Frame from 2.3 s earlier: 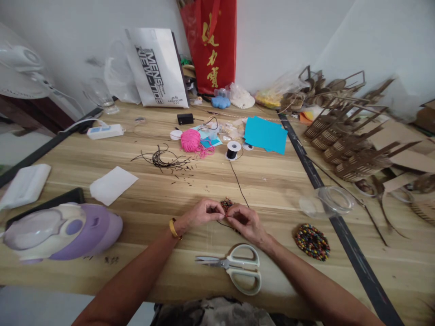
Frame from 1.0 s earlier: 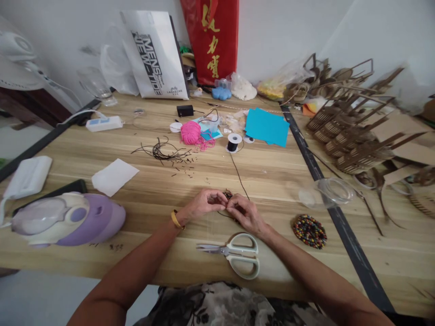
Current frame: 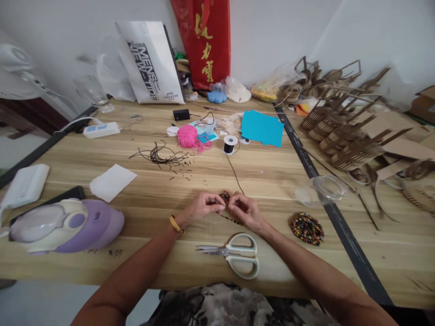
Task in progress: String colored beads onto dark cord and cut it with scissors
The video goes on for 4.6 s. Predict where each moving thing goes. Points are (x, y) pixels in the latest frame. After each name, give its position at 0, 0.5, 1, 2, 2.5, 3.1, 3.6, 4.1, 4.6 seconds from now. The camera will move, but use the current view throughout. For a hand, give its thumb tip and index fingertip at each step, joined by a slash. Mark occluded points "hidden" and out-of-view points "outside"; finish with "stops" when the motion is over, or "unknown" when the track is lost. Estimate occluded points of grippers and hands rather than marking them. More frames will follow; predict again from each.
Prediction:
right hand: (230, 206)/(231, 208) (230, 209)/(230, 210) (230, 209)/(231, 211) (238, 193)/(239, 196) (235, 196)/(236, 199) (236, 199)/(234, 202) (234, 200)/(232, 202) stops

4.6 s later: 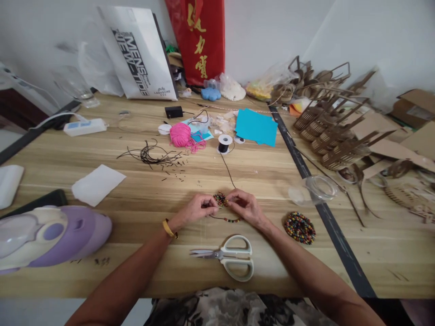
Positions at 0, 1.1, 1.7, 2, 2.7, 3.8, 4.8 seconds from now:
small yellow bead: (226, 200) (220, 208) stops
right hand: (228, 204)/(226, 202) (223, 210)/(220, 210) stops

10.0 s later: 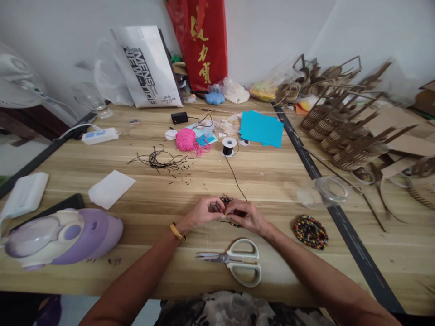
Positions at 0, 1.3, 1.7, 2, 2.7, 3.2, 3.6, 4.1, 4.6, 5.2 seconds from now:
right hand: (226, 217)/(225, 217) (228, 215)/(225, 215) (228, 215)/(225, 216) (229, 215)/(226, 215) (237, 201)/(234, 202) (233, 202)/(227, 198) (232, 202)/(228, 202) (232, 207)/(229, 206) (230, 212)/(229, 213) (231, 213)/(227, 212)

